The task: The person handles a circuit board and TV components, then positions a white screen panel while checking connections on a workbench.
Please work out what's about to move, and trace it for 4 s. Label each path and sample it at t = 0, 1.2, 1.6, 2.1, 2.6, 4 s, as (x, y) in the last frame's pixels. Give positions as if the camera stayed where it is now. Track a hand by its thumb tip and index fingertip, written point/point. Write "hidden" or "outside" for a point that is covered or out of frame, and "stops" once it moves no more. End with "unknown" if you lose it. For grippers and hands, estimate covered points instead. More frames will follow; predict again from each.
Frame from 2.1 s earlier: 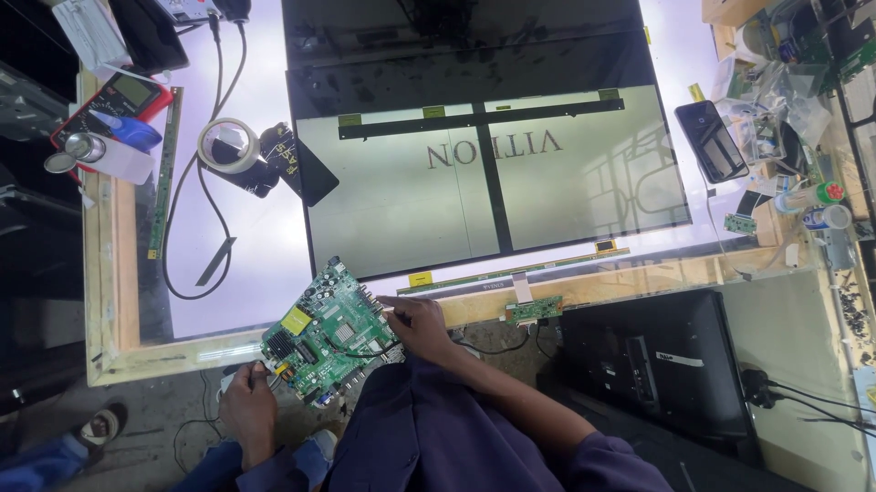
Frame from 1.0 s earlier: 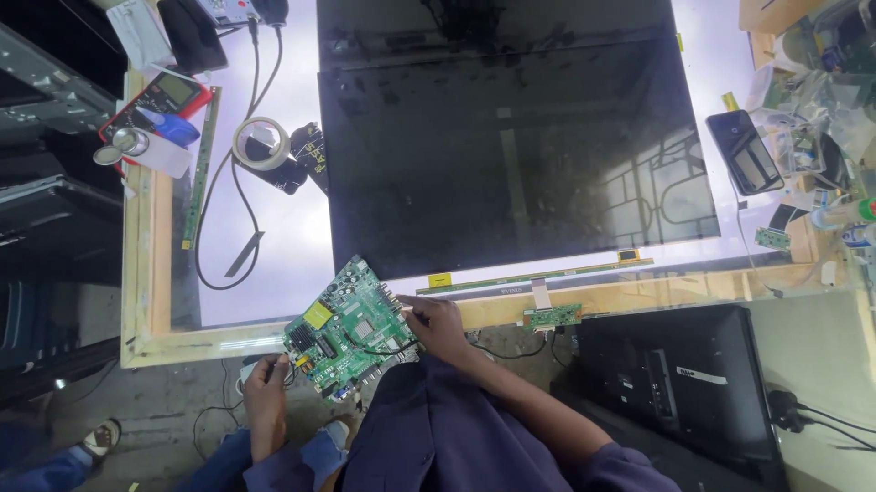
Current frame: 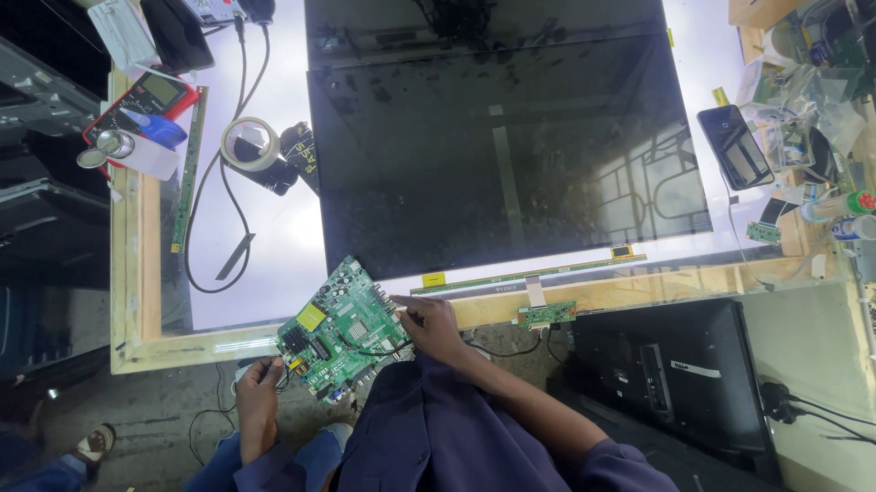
right hand: (401, 311)/(392, 295) (403, 311)/(392, 295) (404, 311)/(392, 294) (402, 311)/(393, 298) (403, 312)/(392, 298) (448, 311)/(464, 265)

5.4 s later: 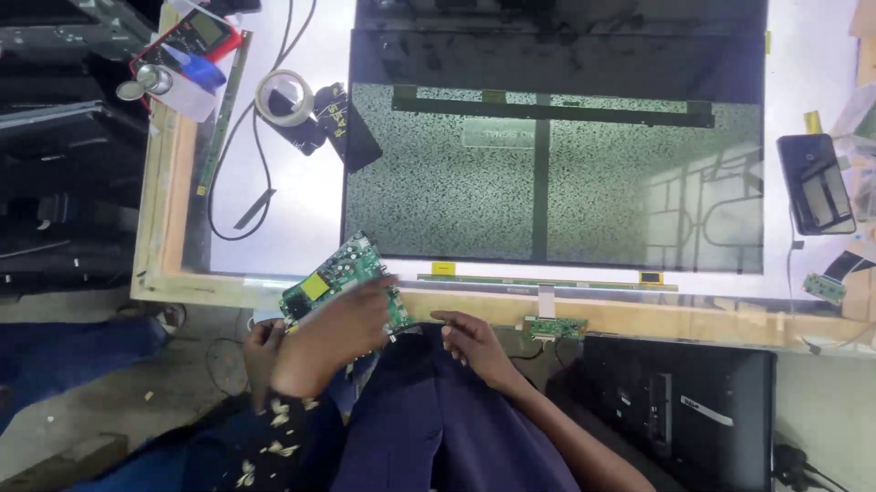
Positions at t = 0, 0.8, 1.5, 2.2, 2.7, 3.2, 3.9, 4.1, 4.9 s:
large green TV main board: (339, 294) (335, 304) (332, 304) (330, 295) (341, 307) (341, 307) (337, 309) (333, 308) (325, 318)
left hand: (332, 315)/(339, 319) (427, 323)/(421, 336) (416, 303)/(415, 311) (299, 321)/(301, 323) (281, 330)/(283, 330) (278, 329)/(282, 335) (277, 330)/(279, 329) (276, 330)/(276, 329) (269, 332)/(268, 334)
right hand: (445, 328)/(434, 316) (450, 333)/(440, 321) (452, 331)/(442, 320) (452, 312)/(451, 277) (451, 307)/(449, 269) (449, 303)/(451, 263) stops

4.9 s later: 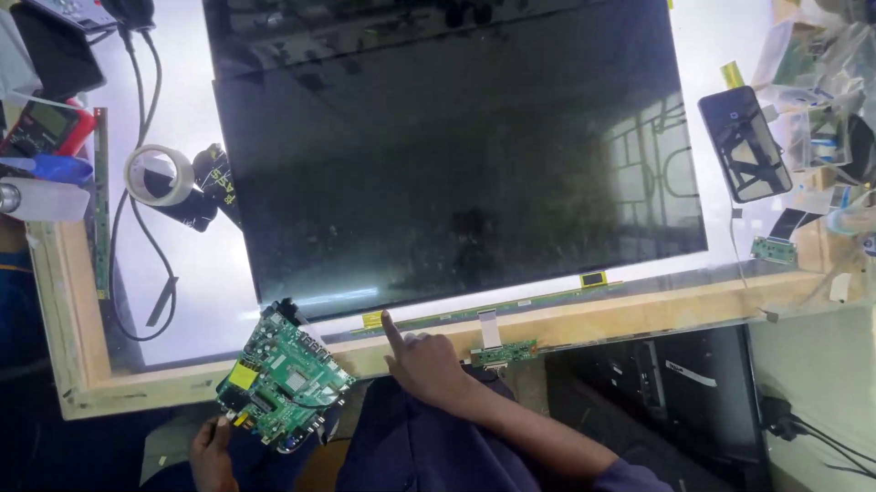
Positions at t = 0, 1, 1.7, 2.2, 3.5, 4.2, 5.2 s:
large green TV main board: (282, 381) (288, 382) (266, 403) (269, 400) (275, 396) (269, 394) (267, 399)
small green T-con board with ribbon: (504, 354) (504, 354) (504, 354) (504, 354) (504, 354) (501, 352) (514, 338)
left hand: (221, 416)/(223, 416) (226, 413)/(233, 408) (188, 443)/(194, 454) (209, 437)/(222, 422) (241, 392)/(228, 378) (234, 393)/(217, 388) (233, 395)/(216, 386)
right hand: (386, 360)/(384, 314) (306, 355)/(318, 335) (282, 367)/(302, 351) (290, 365)/(305, 352) (295, 357)/(308, 345) (489, 385)/(484, 384) (490, 319)/(492, 319)

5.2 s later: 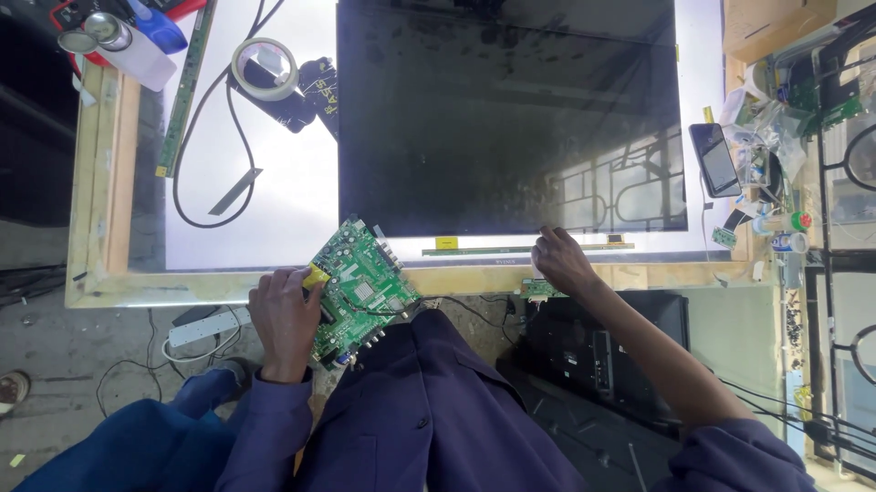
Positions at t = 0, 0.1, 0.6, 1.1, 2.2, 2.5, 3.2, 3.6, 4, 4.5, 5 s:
large green TV main board: (356, 292) (357, 292) (355, 292) (353, 292) (281, 255) (252, 255) (204, 244) (189, 235) (179, 246) stops
small green T-con board with ribbon: (542, 288) (543, 288) hidden hidden hidden hidden (304, 365) hidden hidden hidden (211, 200)
black signal cable: (445, 298) (445, 298) (445, 298) (397, 314) (296, 331) (259, 334) (245, 263) (257, 273) (255, 265) (222, 203) (110, 240)
left hand: (323, 284)/(308, 272) (324, 284)/(308, 272) (322, 284)/(307, 274) (318, 284)/(302, 274) (230, 265)/(210, 274) (195, 276)/(176, 285) (157, 262)/(138, 271) (151, 258)/(122, 258) (319, 318)/(315, 342) (103, 173)/(139, 189) (178, 191)/(192, 174)
right hand: (544, 257)/(546, 256) (542, 257)/(545, 257) (546, 255)/(547, 255) (409, 342)/(416, 303) (310, 340)/(292, 340) (274, 343)/(257, 343) (275, 276)/(262, 261) (295, 289)/(287, 273) (280, 271)/(275, 257) (428, 237)/(417, 226) (521, 296)/(514, 286)

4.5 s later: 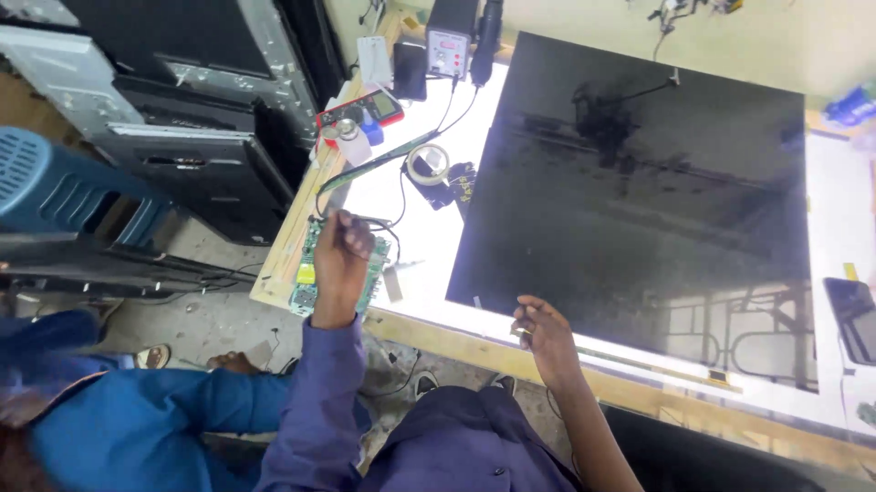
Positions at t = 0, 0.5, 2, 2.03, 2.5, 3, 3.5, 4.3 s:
small green T-con board with ribbon: hidden (374, 243) (456, 203) stops
black signal cable: (394, 243) (310, 254) (449, 286) stops
left hand: (330, 210)/(346, 224) (355, 232)/(367, 223) (575, 358)/(579, 347) (579, 356)/(582, 347) (591, 348)/(595, 342) (596, 341)/(605, 337) (589, 347)/(600, 338) (615, 345)/(623, 341)
right hand: (528, 310)/(519, 299) (605, 395)/(599, 384) (688, 378)/(663, 353) (689, 379)/(664, 354) (707, 383)/(670, 358) (716, 382)/(681, 358) stops

